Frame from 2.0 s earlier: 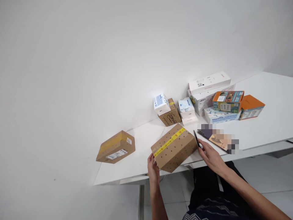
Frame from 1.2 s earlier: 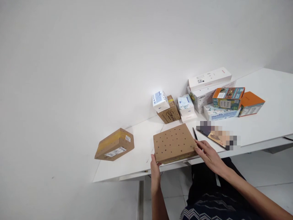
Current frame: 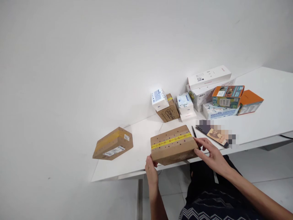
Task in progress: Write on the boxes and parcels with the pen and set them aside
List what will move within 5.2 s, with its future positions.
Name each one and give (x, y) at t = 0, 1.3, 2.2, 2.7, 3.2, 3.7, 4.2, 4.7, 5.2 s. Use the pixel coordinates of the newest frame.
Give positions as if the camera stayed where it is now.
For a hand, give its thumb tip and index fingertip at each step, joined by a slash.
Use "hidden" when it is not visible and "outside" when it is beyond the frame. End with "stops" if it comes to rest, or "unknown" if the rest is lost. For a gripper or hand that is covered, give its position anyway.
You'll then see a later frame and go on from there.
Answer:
black pen: (195, 133) (218, 133) (193, 123) (192, 122) (189, 123) (188, 123) (190, 123) (205, 135) (198, 141)
left hand: (148, 156)/(156, 162) (182, 151)/(183, 145) (194, 147)/(190, 139) (188, 144)/(190, 137) (188, 144)/(190, 138) (189, 145)/(190, 138) (189, 144)/(190, 139) (184, 141)/(186, 138) (184, 142)/(186, 139)
right hand: (196, 148)/(192, 137) (208, 130)/(210, 132) (183, 127)/(182, 127) (183, 127)/(183, 130) (182, 128)/(183, 131) (182, 127)/(183, 130) (184, 126)/(184, 128) (199, 131)/(195, 127) (202, 139)/(193, 133)

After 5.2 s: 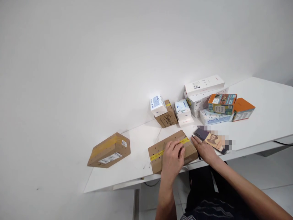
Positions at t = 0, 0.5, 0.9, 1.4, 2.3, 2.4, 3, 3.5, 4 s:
small cardboard box with narrow yellow printed tape: (172, 152) (173, 151) (173, 151) (173, 151) (159, 154) (159, 154) (159, 154) (159, 154) (173, 151)
black pen: (196, 147) (192, 139) stops
smartphone with picture on its case: (212, 140) (214, 136) (213, 137) (223, 142) (191, 155) (191, 155) (190, 155) (190, 155) (211, 144)
left hand: (182, 148)/(185, 145) (183, 148)/(185, 144) (183, 148)/(185, 144) (182, 148)/(185, 144) (169, 143)/(173, 141) (169, 143)/(173, 140) (170, 143)/(174, 141) stops
right hand: (201, 145)/(191, 138) (206, 140)/(205, 133) (206, 142)/(209, 134) (223, 136)/(212, 134) (191, 146)/(179, 151) (190, 146)/(180, 151) (190, 145)/(182, 150) (190, 144)/(177, 147) (214, 135)/(198, 137)

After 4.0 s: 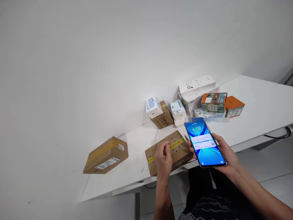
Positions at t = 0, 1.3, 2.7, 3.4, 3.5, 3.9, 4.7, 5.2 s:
small cardboard box with narrow yellow printed tape: (168, 152) (139, 139) (145, 127) stops
larger cardboard parcel with white shipping label: (106, 156) (106, 156) (123, 164) (154, 151) (155, 150) (167, 157) (168, 155) (169, 151)
smartphone with picture on its case: (205, 143) (214, 140) stops
left hand: (167, 145)/(170, 142) (141, 135)/(132, 134) (136, 163)/(123, 157) unknown
right hand: (207, 134)/(192, 137) (198, 145)/(195, 142) (198, 147)/(198, 144) (185, 148)/(181, 142) (182, 149)/(178, 141) (194, 159)/(189, 147) (195, 162)/(191, 148) (196, 161)/(193, 152)

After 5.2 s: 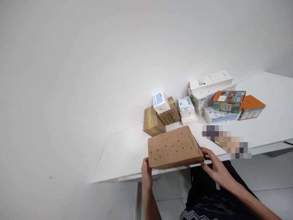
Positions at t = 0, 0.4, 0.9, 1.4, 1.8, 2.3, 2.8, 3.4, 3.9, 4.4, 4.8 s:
black pen: (195, 147) (195, 147) (195, 147) (195, 147) (195, 147) (198, 141) hidden (169, 134) (158, 126) (158, 125) (161, 125)
left hand: (146, 160)/(151, 157) (146, 156)/(150, 151) (154, 168)/(152, 158) (149, 163)/(151, 159) (163, 160)/(166, 157) (190, 165)/(181, 143) (199, 157)/(188, 143) (186, 145)/(186, 140) stops
right hand: (202, 160)/(199, 151) (206, 154)/(200, 150) (204, 154)/(198, 148) (205, 154)/(198, 149) (200, 149)/(198, 144) (203, 149)/(197, 142) (212, 142)/(210, 138) (180, 129)/(179, 129) (180, 130)/(182, 133) stops

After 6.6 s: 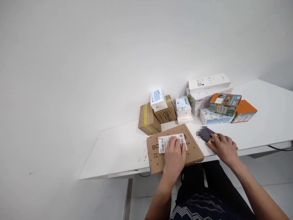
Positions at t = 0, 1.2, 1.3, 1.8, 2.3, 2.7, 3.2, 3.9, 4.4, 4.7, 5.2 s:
larger cardboard parcel with white shipping label: (174, 149) (167, 151) (167, 151) (167, 151) (167, 151) (167, 151) (167, 151) (173, 150) (158, 161) (123, 164) (123, 136)
smartphone with picture on its case: (215, 138) (179, 147) (179, 147) (180, 148) (182, 147) (182, 147) (183, 147) (209, 143) (217, 138) (214, 140) (211, 138)
left hand: (183, 145)/(183, 141) (166, 148)/(170, 140) (165, 148)/(171, 141) (166, 147)/(171, 148) (166, 146)/(172, 147) (166, 146)/(171, 147) (166, 146)/(172, 147) (182, 147)/(184, 141) (186, 170)/(183, 157) (140, 164)/(135, 152) (134, 137)/(130, 127)
right hand: (208, 142)/(211, 135) (182, 136)/(171, 140) (182, 136)/(171, 140) (182, 137)/(171, 140) (183, 137)/(172, 141) (183, 137)/(173, 140) (183, 137)/(171, 139) (209, 131)/(194, 129) (212, 142)/(214, 133) (208, 143)/(209, 135) (204, 140)/(206, 134)

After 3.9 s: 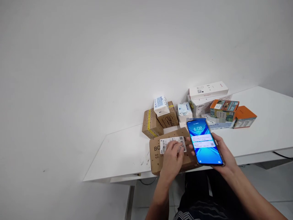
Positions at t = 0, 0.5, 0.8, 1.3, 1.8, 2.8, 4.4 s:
small cardboard box with narrow yellow printed tape: (152, 124) (152, 124) (152, 124) (152, 124) (152, 124) (169, 157) (178, 153)
larger cardboard parcel with white shipping label: (174, 151) (160, 162) (127, 163) (128, 138) (133, 127) (137, 126) (137, 126)
smartphone with picture on its case: (205, 142) (217, 141) (215, 143) (212, 142) (212, 142) (213, 141) (214, 145)
left hand: (183, 149)/(185, 143) (187, 172)/(184, 159) (143, 166)/(139, 154) (138, 140)/(134, 130) (144, 125)/(143, 120) (147, 158)/(150, 151) unknown
right hand: (208, 134)/(194, 132) (214, 146)/(216, 138) (210, 147)/(211, 140) (206, 145)/(208, 139) (207, 145)/(208, 138) (207, 143)/(208, 137) (199, 162)/(197, 146)

